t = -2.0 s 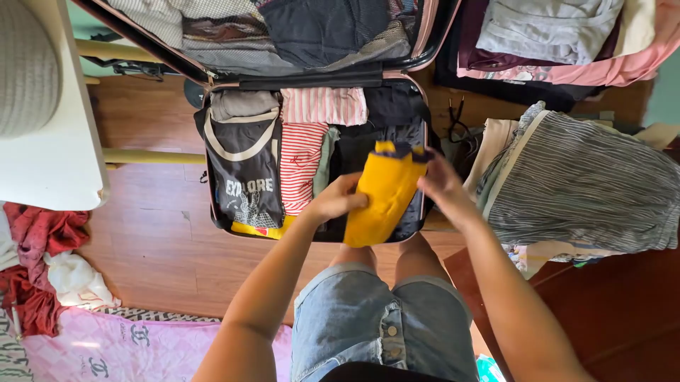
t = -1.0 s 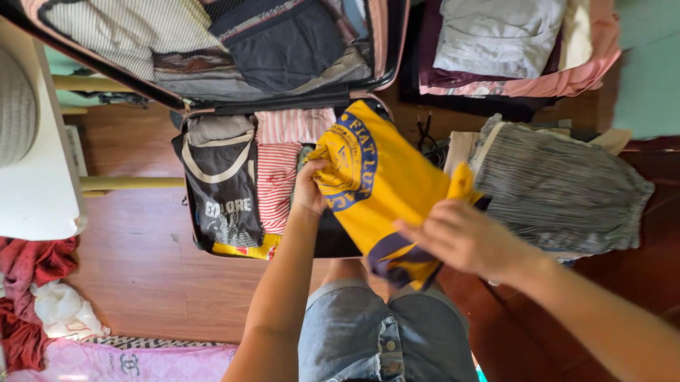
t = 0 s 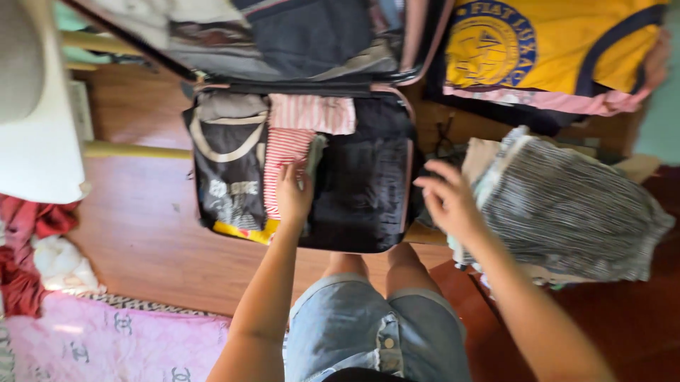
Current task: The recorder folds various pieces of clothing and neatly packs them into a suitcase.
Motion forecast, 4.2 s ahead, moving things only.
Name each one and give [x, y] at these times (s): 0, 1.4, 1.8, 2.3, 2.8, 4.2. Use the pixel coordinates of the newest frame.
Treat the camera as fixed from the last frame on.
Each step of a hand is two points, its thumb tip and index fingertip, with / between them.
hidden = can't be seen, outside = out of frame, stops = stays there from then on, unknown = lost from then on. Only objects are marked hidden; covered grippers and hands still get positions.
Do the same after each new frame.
pale pink and white striped shorts: [311, 112] [311, 104] [369, 158] [505, 178] [546, 210] [581, 211]
left hand: [304, 173]/[302, 162] [294, 181]/[282, 161] [353, 143]/[364, 132] [502, 188]/[488, 142] [498, 192]/[492, 169] [373, 194]/[368, 185]
right hand: [425, 191]/[418, 182] [330, 110]/[328, 107] [393, 162]/[380, 156] [485, 185]/[478, 163] [579, 222]/[555, 199] [465, 199]/[463, 182]

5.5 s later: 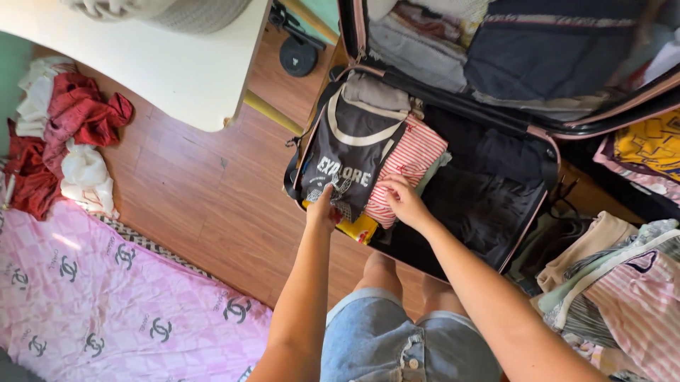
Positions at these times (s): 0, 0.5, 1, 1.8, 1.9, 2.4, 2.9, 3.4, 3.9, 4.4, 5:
dark gray EXPLORE tank top: [348, 154] [412, 160] outside outside stops
brown shirt with blue print: hidden [332, 152] [332, 152] [332, 152] [332, 152] [350, 157] [376, 139] outside outside stops
left hand: [329, 186]/[331, 200] [438, 177]/[420, 125] outside [363, 178]/[364, 173] [336, 175]/[333, 172] [338, 181]/[339, 185] [360, 156]/[358, 151] outside [551, 184]/[552, 175] [418, 186]/[408, 168] [359, 176]/[341, 167]
right hand: [386, 193]/[377, 185] [384, 229]/[362, 240] outside [470, 223]/[467, 213] [442, 222]/[437, 213] [410, 189]/[406, 180] [439, 208]/[419, 210] outside outside [432, 194]/[433, 184] [452, 214]/[444, 207]

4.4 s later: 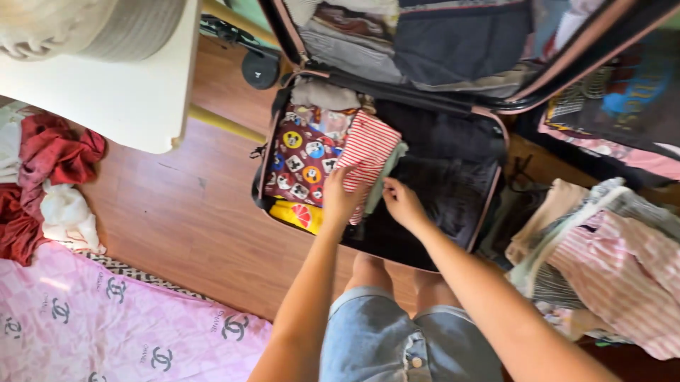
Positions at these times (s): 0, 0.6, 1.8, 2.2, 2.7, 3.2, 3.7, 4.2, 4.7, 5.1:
maroon Mickey Mouse print garment: [308, 154] [312, 147] [562, 210] outside [635, 125] stops
red and white striped shorts: [364, 157] [364, 157] [364, 157] [364, 157] [364, 157] [366, 163] [371, 172] [445, 177] [486, 185] [502, 208]
left hand: [363, 183]/[352, 166] [312, 179]/[295, 173] [617, 231]/[623, 171] outside [447, 200]/[449, 186] [341, 191]/[330, 177] [362, 179]/[358, 164] [408, 188]/[400, 160] [489, 228]/[455, 168] [460, 210]/[461, 187]
right hand: [384, 189]/[385, 179] [403, 206]/[396, 201] [563, 210]/[552, 172] outside [540, 198]/[547, 183] [374, 183]/[384, 164] [398, 176]/[393, 169] [451, 187]/[437, 176] [482, 215]/[453, 192] [547, 228]/[530, 187]

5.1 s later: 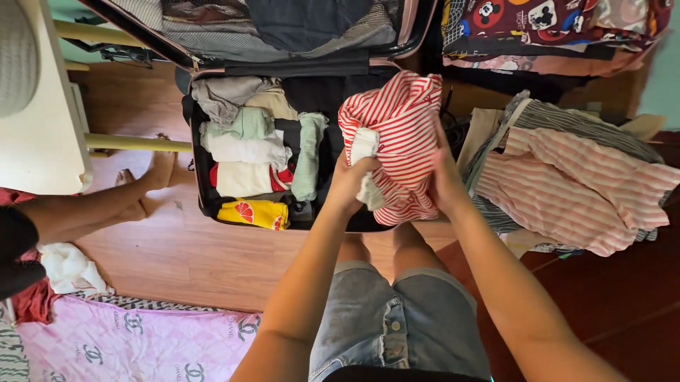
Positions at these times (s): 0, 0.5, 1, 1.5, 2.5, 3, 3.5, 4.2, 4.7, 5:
red and white striped shorts: [395, 146] [396, 146] [355, 160] [350, 151] [502, 228] [560, 188] [586, 177] stops
mint green frilled shorts: [308, 156] [308, 156] [308, 156] [308, 156] [308, 156] [308, 156] [308, 156] [327, 154] [333, 149] [341, 148]
left hand: [376, 162]/[374, 138] [323, 158]/[328, 135] [348, 175]/[339, 151] [347, 174]/[342, 148] [418, 171]/[415, 145] [486, 166]/[476, 146] [319, 181]/[317, 171] [326, 176]/[321, 158] [320, 170]/[318, 149] [326, 149]/[328, 143]
right hand: [447, 149]/[433, 113] [439, 148]/[439, 118] [354, 170]/[351, 130] [387, 142]/[369, 145] [655, 174]/[604, 175] outside/[644, 187] [424, 163]/[419, 145] [338, 165]/[348, 147] [347, 153]/[341, 144] [349, 161]/[350, 152]

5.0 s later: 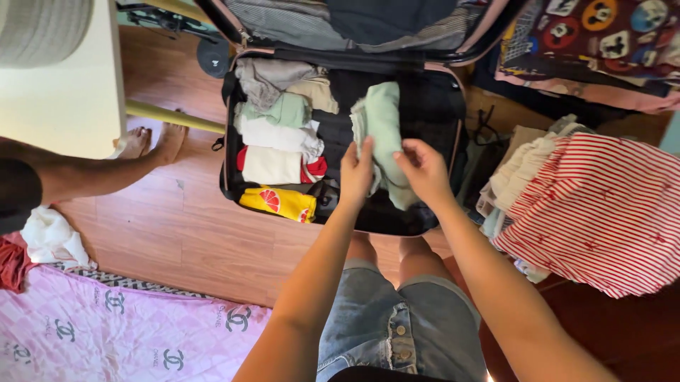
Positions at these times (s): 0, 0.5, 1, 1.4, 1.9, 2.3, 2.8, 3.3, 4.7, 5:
mint green frilled shorts: [382, 143] [461, 147] [584, 167] outside [674, 203] [631, 200] stops
black top with gold print: hidden [385, 145] [385, 145] [385, 145] [385, 145] [385, 145] [366, 139] [415, 129] [616, 184] [590, 133]
left hand: [373, 140]/[372, 136] [437, 154]/[442, 125] [492, 121]/[498, 113] [622, 175]/[623, 145] [559, 202]/[572, 151] [349, 149]/[351, 144] [356, 146]/[359, 145] [397, 121]/[403, 123] [666, 194]/[659, 171] [656, 88]/[644, 110]
right hand: [394, 156]/[396, 147] [470, 159]/[451, 151] [643, 185]/[625, 161] outside outside [435, 158]/[447, 126] [376, 149]/[380, 125] [399, 143]/[427, 107] outside outside/[657, 106]

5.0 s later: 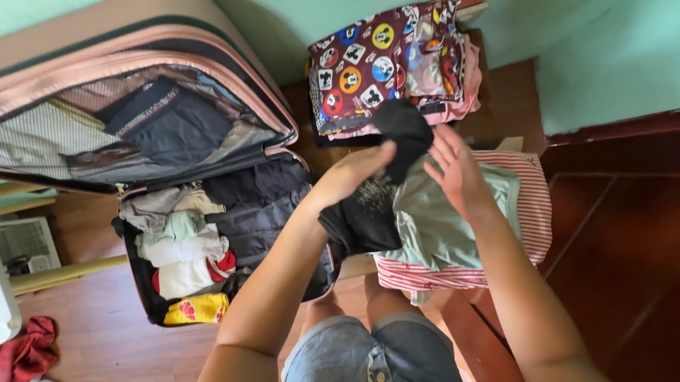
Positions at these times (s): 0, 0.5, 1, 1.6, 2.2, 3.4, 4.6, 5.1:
black top with gold print: [380, 175] [409, 117] [365, 40] [198, 128] [198, 128] [198, 128] [198, 128] hidden
yellow top with grapefruit print: [197, 310] [197, 310] [197, 310] [242, 290] [264, 290] [305, 212] [434, 42] [434, 42]
left hand: [380, 141]/[399, 150] [352, 146]/[343, 132] [346, 80]/[314, 56] [245, 284]/[223, 286] [247, 284]/[241, 295] [260, 218]/[268, 200] [309, 184]/[308, 174] [262, 251]/[264, 243]
right hand: [461, 144]/[441, 127] [479, 104]/[476, 94] [470, 52]/[491, 13] [267, 261]/[261, 257] [268, 294]/[266, 278] [293, 219]/[293, 213] [318, 186]/[310, 178] [265, 183]/[253, 166]

